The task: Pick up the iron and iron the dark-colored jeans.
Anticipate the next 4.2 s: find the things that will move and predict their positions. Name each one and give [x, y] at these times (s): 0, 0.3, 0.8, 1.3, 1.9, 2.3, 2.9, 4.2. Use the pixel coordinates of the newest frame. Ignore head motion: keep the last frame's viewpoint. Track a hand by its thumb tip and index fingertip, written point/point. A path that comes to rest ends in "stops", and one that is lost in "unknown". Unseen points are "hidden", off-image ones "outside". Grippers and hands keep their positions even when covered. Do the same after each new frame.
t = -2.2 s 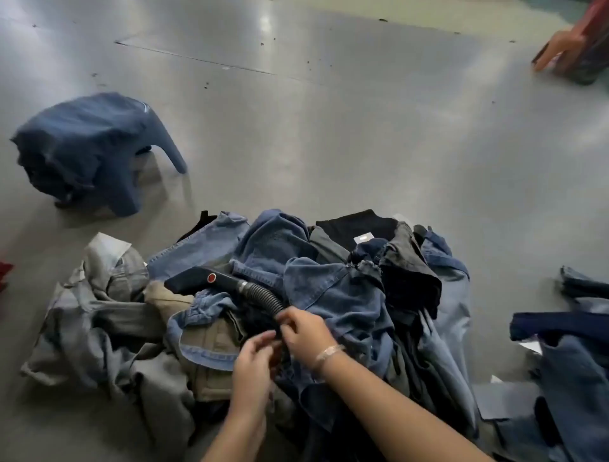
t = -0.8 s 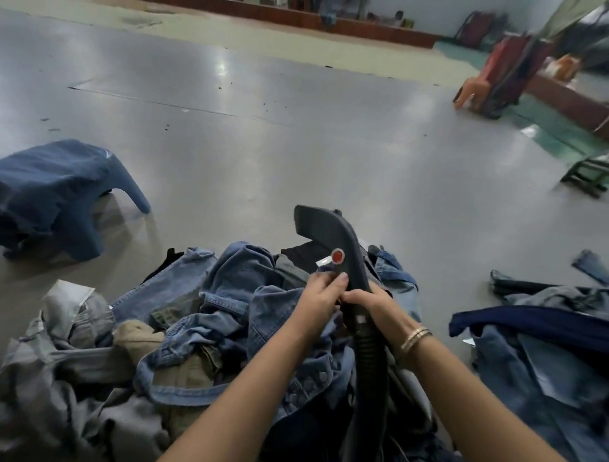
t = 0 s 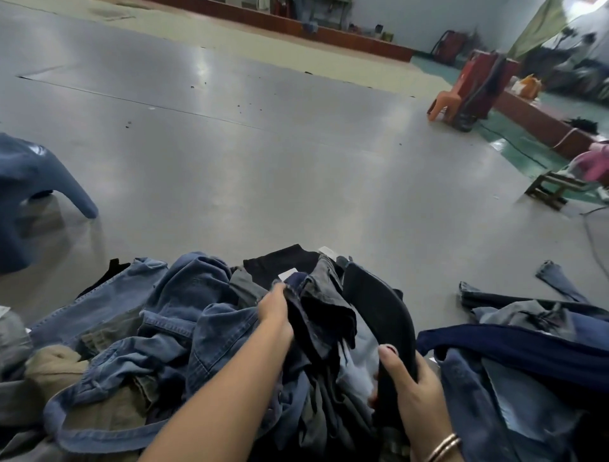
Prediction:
black handheld steam iron with hose: [391, 329] [437, 293] [361, 348] [359, 364] [336, 397] [354, 353] [355, 339] [353, 415]
dark blue jeans: [309, 305] [284, 228] [202, 324] [209, 376] [221, 394] [240, 428] [248, 440] [233, 452]
left hand: [286, 284]/[290, 292] [231, 174]/[253, 167] [194, 265]/[187, 240] [201, 317]/[194, 266] [228, 339]/[228, 269] [258, 384]/[270, 298] [266, 392]/[280, 306] [255, 359]/[268, 315]
right hand: [376, 348]/[377, 361] [416, 325]/[403, 334] [325, 388]/[342, 373] [334, 416]/[344, 429] [341, 459]/[325, 413] [346, 380]/[339, 387] [345, 358]/[339, 367] outside/[343, 436]

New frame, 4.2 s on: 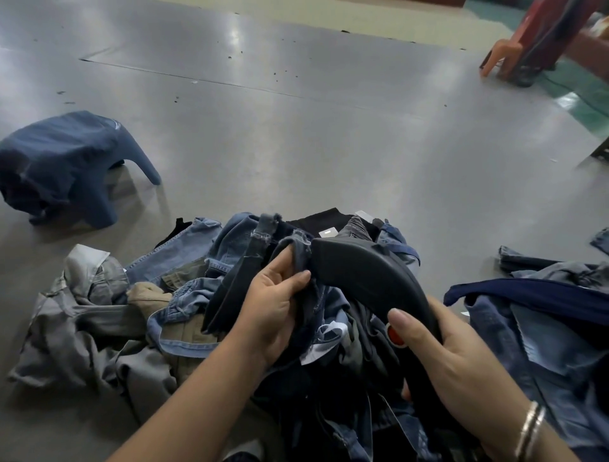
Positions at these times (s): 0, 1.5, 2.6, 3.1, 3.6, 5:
black handheld steam iron with hose: [390, 291] [388, 242] [383, 259] [411, 256] [401, 256] [422, 227]
dark blue jeans: [300, 329] [337, 333] [313, 306] [311, 308] [320, 306] [342, 324]
left hand: [311, 275]/[321, 243] [329, 279]/[364, 312] [314, 257]/[313, 245] [307, 256]/[305, 244] [308, 247]/[323, 246] [348, 282]/[361, 264]
right hand: [394, 319]/[382, 308] [386, 256]/[380, 252] [388, 269]/[379, 285] [408, 263]/[400, 287] [374, 280]/[384, 272] [379, 277]/[398, 245]

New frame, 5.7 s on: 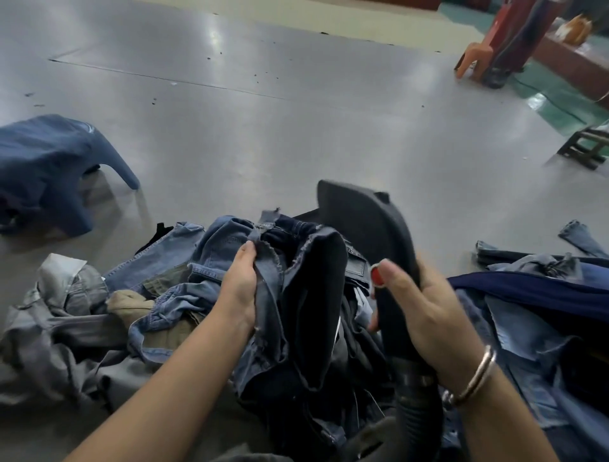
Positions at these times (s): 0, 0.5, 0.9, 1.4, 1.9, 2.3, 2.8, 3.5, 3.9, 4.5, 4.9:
black handheld steam iron with hose: [383, 241] [393, 223] [389, 224] [339, 275] [365, 227] [359, 267] [413, 231] [438, 206] [458, 206] [362, 295] [354, 297]
dark blue jeans: [297, 310] [312, 303] [306, 318] [293, 320] [309, 313] [307, 319] [314, 305] [320, 313] [337, 305] [291, 350] [290, 352]
left hand: [253, 242]/[277, 246] [269, 249]/[283, 246] [287, 262]/[304, 264] [272, 263]/[284, 237] [299, 277]/[310, 239] [296, 275]/[309, 240] [291, 278]/[304, 245] [300, 294]/[303, 278] [315, 309]/[312, 320] [275, 247]/[278, 263] [286, 252]/[292, 269]
right hand: [379, 258]/[374, 267] [384, 269]/[361, 267] [382, 243]/[376, 243] [341, 301]/[332, 296] [364, 238]/[354, 254] [365, 284]/[352, 294] [410, 242]/[397, 251] [428, 221]/[415, 232] [449, 220]/[437, 230] [376, 326]/[351, 320] [356, 313]/[347, 327]

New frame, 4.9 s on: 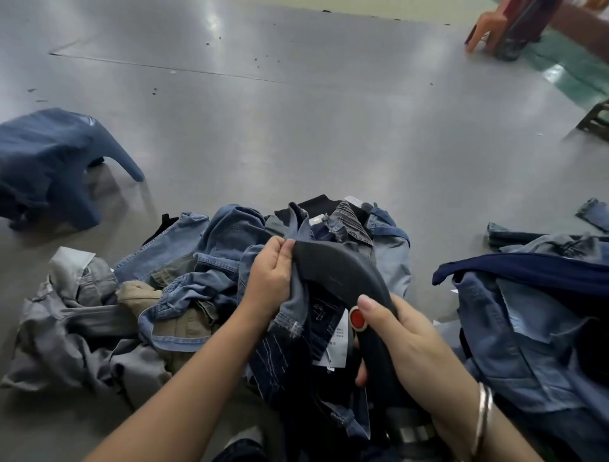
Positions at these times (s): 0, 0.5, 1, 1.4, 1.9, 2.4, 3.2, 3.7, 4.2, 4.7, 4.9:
black handheld steam iron with hose: [356, 281] [386, 269] [387, 248] [355, 287] [373, 256] [367, 248] [396, 238] [352, 237] [389, 224] [369, 241] [399, 222]
dark blue jeans: [293, 338] [298, 330] [314, 333] [295, 337] [299, 327] [308, 341] [309, 328] [302, 342] [318, 331] [315, 340] [319, 333]
left hand: [287, 238]/[293, 255] [283, 232]/[291, 250] [301, 241]/[307, 258] [279, 229]/[286, 248] [282, 231]/[288, 247] [302, 241]/[304, 257] [300, 239]/[305, 253] [307, 250]/[316, 255] [330, 270]/[338, 251] [336, 271]/[316, 245] [322, 276]/[306, 257]
right hand: [358, 298]/[350, 312] [393, 288]/[380, 311] [380, 256]/[376, 279] [354, 302]/[351, 322] [372, 263]/[368, 291] [363, 250]/[359, 277] [392, 237]/[382, 257] [345, 252]/[338, 257] [389, 232]/[371, 248] [361, 257]/[357, 259] [388, 237]/[383, 247]

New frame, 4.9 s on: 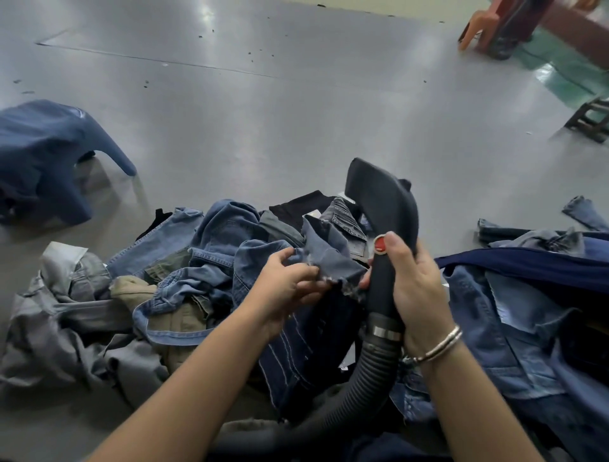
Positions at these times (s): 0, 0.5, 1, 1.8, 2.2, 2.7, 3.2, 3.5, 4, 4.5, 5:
black handheld steam iron with hose: [392, 215] [407, 201] [444, 204] [340, 281] [346, 262] [340, 271] [361, 231] [340, 263] [347, 264] [350, 261] [387, 232]
dark blue jeans: [314, 324] [344, 350] [325, 319] [288, 311] [299, 312] [294, 316] [299, 301] [297, 314] [294, 309] [295, 309] [304, 307]
left hand: [318, 269]/[301, 250] [330, 255]/[371, 252] [301, 242]/[304, 251] [245, 204]/[255, 201] [270, 215]/[286, 217] [265, 213]/[281, 216] [277, 222]/[291, 223] [269, 215]/[287, 219] [268, 215]/[285, 220] [265, 214]/[272, 242] [277, 231]/[287, 232]
right hand: [382, 230]/[377, 240] [416, 233]/[384, 247] [445, 218]/[425, 232] [345, 313]/[334, 307] [343, 276]/[338, 292] [342, 286]/[338, 307] [359, 237]/[355, 266] [343, 271]/[342, 298] [348, 274]/[346, 304] [349, 270]/[340, 302] [384, 240]/[371, 269]

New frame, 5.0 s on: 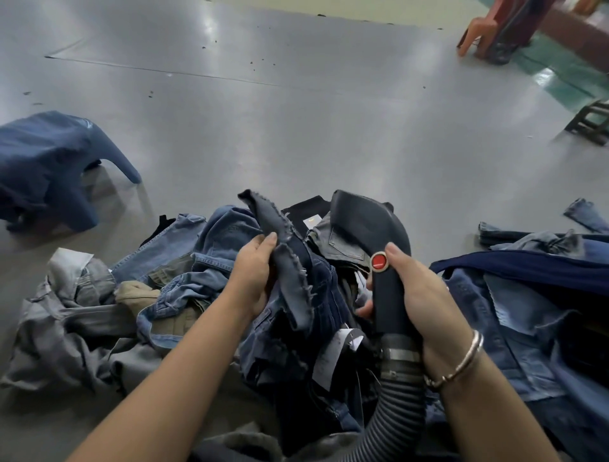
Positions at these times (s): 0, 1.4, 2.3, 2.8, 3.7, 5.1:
black handheld steam iron with hose: [381, 235] [348, 247] [368, 224] [361, 229] [362, 232] [445, 190]
dark blue jeans: [303, 310] [301, 305] [299, 304] [300, 311] [299, 312] [326, 289]
left hand: [276, 236]/[286, 237] [280, 226]/[303, 228] [284, 232]/[305, 232] [295, 239]/[312, 243] [291, 236]/[308, 242] [304, 280]/[304, 294]
right hand: [378, 242]/[366, 271] [347, 255]/[343, 279] [366, 231]/[359, 257] [364, 235]/[359, 261] [362, 239]/[360, 264] [443, 201]/[427, 211]

